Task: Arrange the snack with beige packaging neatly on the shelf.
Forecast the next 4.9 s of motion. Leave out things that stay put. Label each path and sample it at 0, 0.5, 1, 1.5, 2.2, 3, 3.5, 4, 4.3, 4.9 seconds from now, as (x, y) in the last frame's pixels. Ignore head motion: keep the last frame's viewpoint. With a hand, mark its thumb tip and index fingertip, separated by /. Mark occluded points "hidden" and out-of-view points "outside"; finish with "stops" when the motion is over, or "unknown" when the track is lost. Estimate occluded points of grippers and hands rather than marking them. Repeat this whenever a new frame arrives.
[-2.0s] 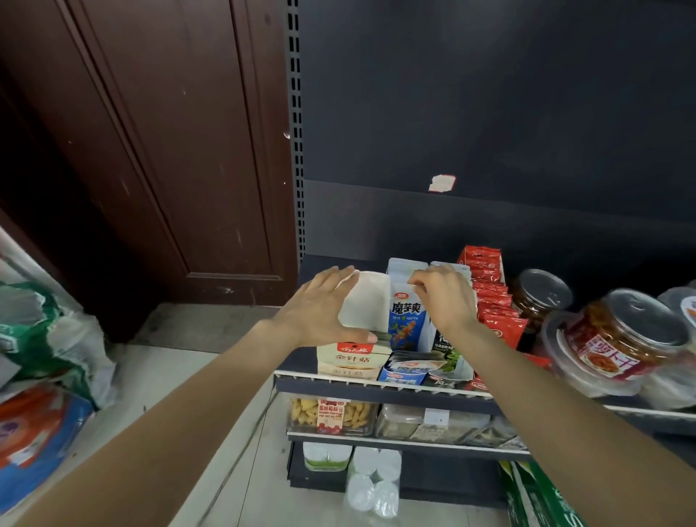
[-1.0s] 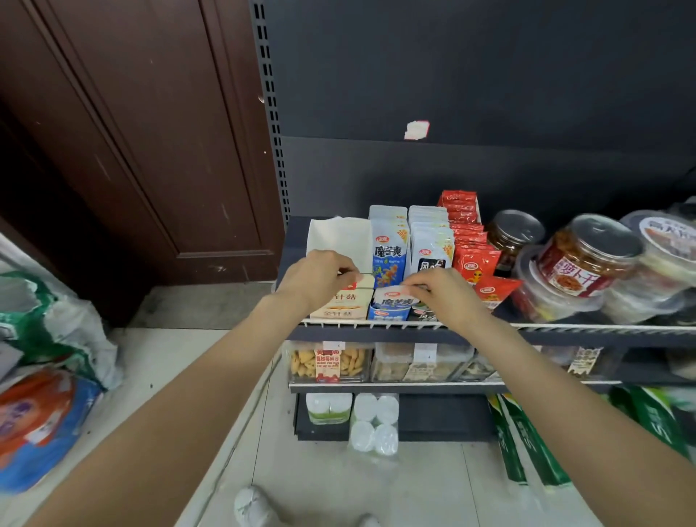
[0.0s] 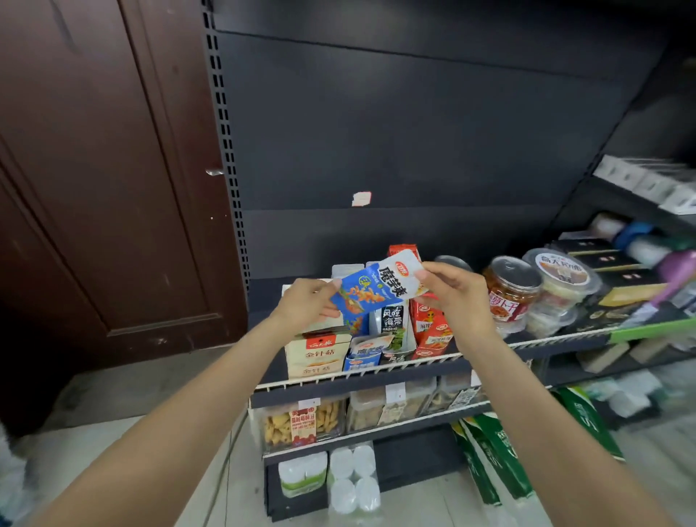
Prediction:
blue and white snack packet: (377, 285) (367, 285) (370, 283) (359, 286) (357, 301) (348, 310) stops
blue and white snack packet: hidden hidden hidden hidden hidden hidden (367, 343) (372, 307) (363, 282) (348, 276)
left hand: (341, 278)/(344, 296) (331, 281)/(333, 270) (330, 288)/(332, 246) (327, 291)/(330, 277) (337, 323)/(325, 273) (335, 330)/(332, 289) (331, 328)/(332, 329) (337, 313)/(338, 305) (327, 274)/(333, 289) (314, 268)/(315, 251)
right hand: (418, 271)/(414, 264) (425, 275)/(412, 283) (415, 311)/(420, 278) (409, 283)/(403, 276) (370, 280)/(367, 278) (362, 309)/(360, 303) (380, 334)/(374, 335) (398, 284)/(396, 281) (403, 265)/(397, 262) (382, 291)/(382, 280)

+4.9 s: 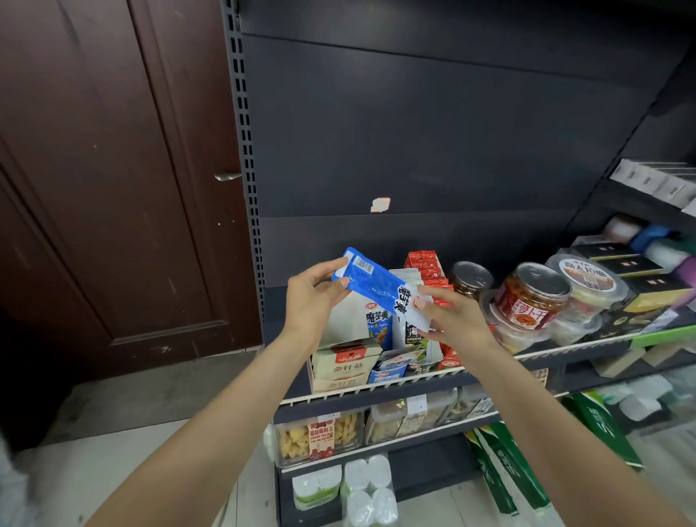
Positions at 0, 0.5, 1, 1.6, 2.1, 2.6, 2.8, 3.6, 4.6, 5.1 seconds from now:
blue and white snack packet: (384, 288) (390, 288) (389, 292) (418, 288) (389, 314) (384, 322) stops
blue and white snack packet: hidden hidden hidden hidden hidden hidden (397, 355) (417, 322) (406, 282) (404, 281)
left hand: (346, 280)/(347, 261) (347, 299)/(348, 255) (350, 299)/(348, 283) (366, 345)/(344, 283) (366, 344)/(344, 284) (365, 339)/(357, 298) (363, 340)/(361, 328) (367, 337)/(361, 324) (361, 293)/(357, 275) (360, 297)/(355, 258)
right hand: (416, 303)/(414, 290) (432, 298)/(430, 266) (432, 291)/(425, 279) (435, 271)/(430, 261) (396, 291)/(383, 282) (395, 315)/(386, 309) (394, 346)/(387, 342) (432, 292)/(431, 295) (453, 279)/(442, 278) (438, 298)/(440, 265)

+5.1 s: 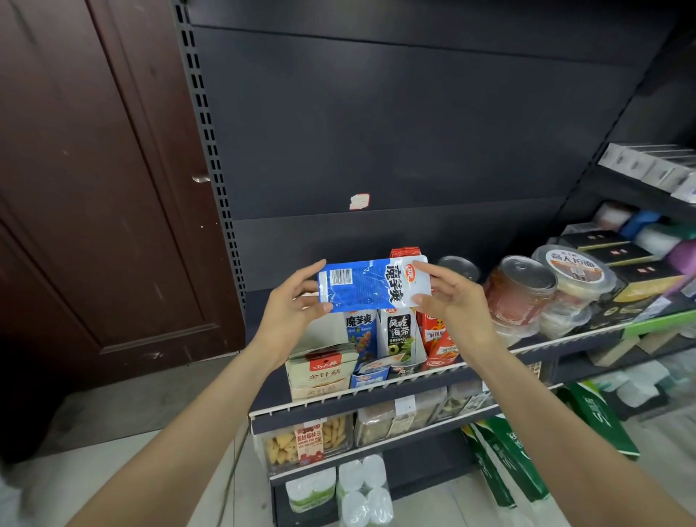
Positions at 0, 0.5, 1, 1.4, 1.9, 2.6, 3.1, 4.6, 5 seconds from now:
blue and white snack packet: (374, 285) (373, 294) (382, 319) (365, 326) (359, 326) (354, 329) stops
blue and white snack packet: hidden hidden hidden hidden hidden (373, 364) (385, 321) (353, 294) (378, 320)
left hand: (331, 302)/(325, 261) (331, 315)/(336, 300) (346, 346)/(324, 284) (345, 346)/(322, 282) (345, 346)/(325, 284) (335, 351)/(341, 341) (346, 312)/(345, 313) (326, 312)/(322, 288) (348, 353)/(323, 287)
right hand: (413, 300)/(413, 265) (415, 286)/(407, 271) (399, 289)/(394, 285) (371, 295)/(362, 295) (365, 296)/(356, 284) (385, 355)/(380, 355) (408, 280)/(404, 277) (398, 285)/(388, 276) (388, 288)/(387, 287)

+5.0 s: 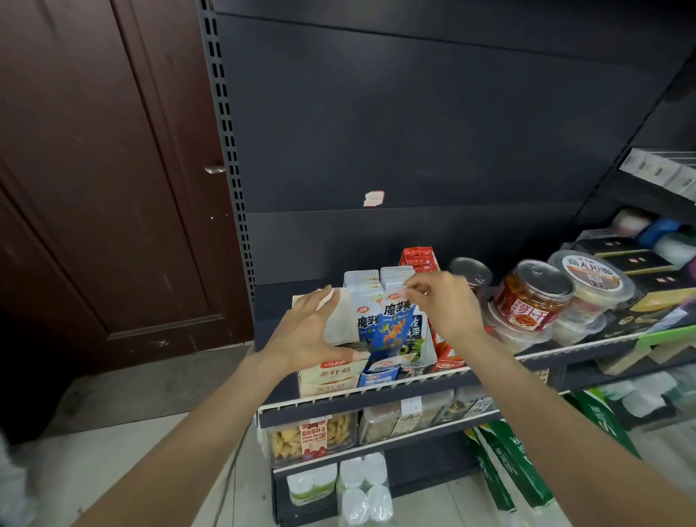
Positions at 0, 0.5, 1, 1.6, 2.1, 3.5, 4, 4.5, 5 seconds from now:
blue and white snack packet: (394, 321) (375, 332) (372, 327) (372, 336) (372, 336) (372, 336) (372, 336) hidden hidden
blue and white snack packet: hidden hidden hidden (386, 372) (410, 335) (395, 297) (420, 322) (381, 334) (372, 332)
left hand: (360, 353)/(336, 284) (354, 351)/(335, 284) (354, 351)/(335, 286) (347, 346)/(356, 336) (361, 333)/(362, 314) (345, 298)/(344, 277) (369, 344)/(347, 295) (352, 357)/(330, 284) (352, 356)/(331, 286)
right hand: (403, 288)/(402, 287) (381, 306)/(376, 303) (381, 299)/(373, 296) (384, 363)/(379, 350) (439, 293)/(432, 286) (441, 294)/(429, 275) (433, 287)/(430, 283) (385, 305)/(376, 301) (376, 304)/(368, 296)

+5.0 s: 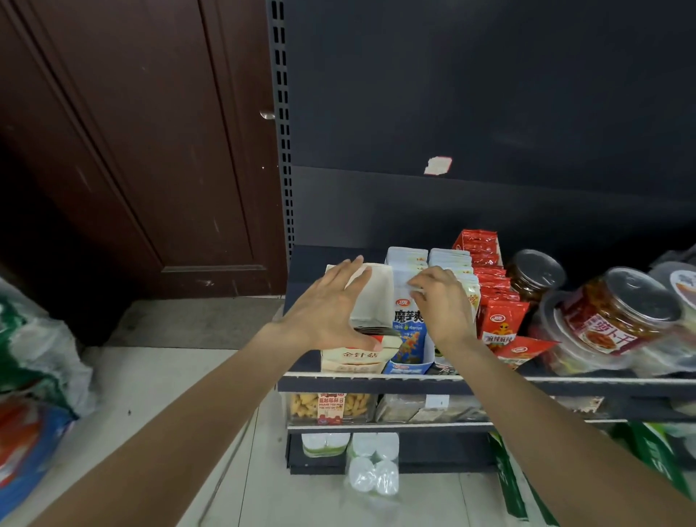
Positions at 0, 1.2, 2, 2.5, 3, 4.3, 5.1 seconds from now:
blue and white snack packet: (409, 326) (381, 318) stops
beige enoki mushroom snack packet: (360, 353) (353, 356) (346, 296) (362, 282) (357, 289) (354, 297) (352, 300)
left hand: (381, 344)/(371, 261) (343, 332)/(353, 330) (287, 276)/(298, 277) (286, 255)/(287, 230) (288, 293)/(290, 221) (328, 275)/(343, 265) (331, 282)/(351, 264)
right hand: (418, 289)/(411, 278) (384, 339)/(390, 327) (411, 288)/(396, 307) (417, 304)/(430, 261) (412, 316)/(434, 252) (370, 331)/(388, 300) (370, 329)/(380, 307)

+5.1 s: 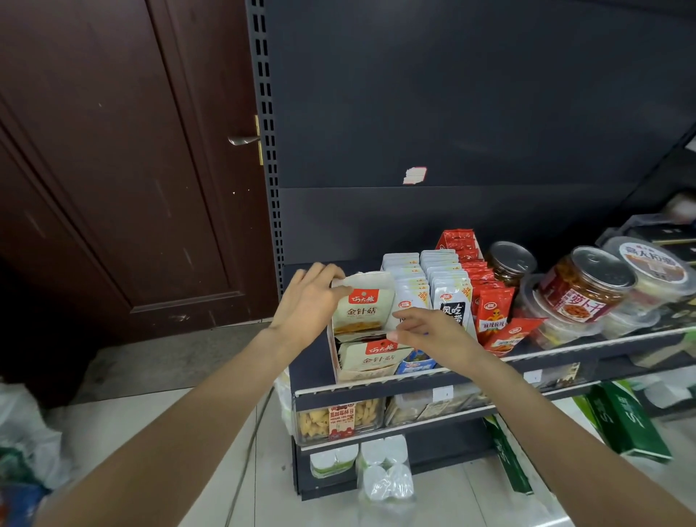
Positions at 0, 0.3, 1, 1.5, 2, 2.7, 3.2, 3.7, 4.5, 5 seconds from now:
beige enoki mushroom snack packet: (362, 309) (362, 306) (359, 302) (358, 301) (359, 302) (348, 315) hidden hidden hidden hidden
beige enoki mushroom snack packet: (373, 355) (373, 355) (374, 356) (373, 355) (374, 355) (399, 281) (401, 247) (396, 270) (406, 281) (431, 292)
left hand: (340, 295)/(356, 275) (337, 302)/(348, 273) (338, 277)/(338, 275) (336, 277)/(344, 277) (335, 278)/(339, 280) (336, 287)/(340, 277) (330, 252)/(352, 278) (336, 280)/(340, 265) (341, 288)/(347, 259) (335, 331)/(348, 318)
right hand: (387, 333)/(388, 311) (388, 333)/(383, 330) (388, 335)/(383, 330) (388, 333)/(382, 333) (397, 336)/(391, 334) (452, 259)/(448, 261) (467, 243)/(461, 242) (470, 243)/(451, 248) (478, 283)/(459, 258) (464, 267)/(458, 265)

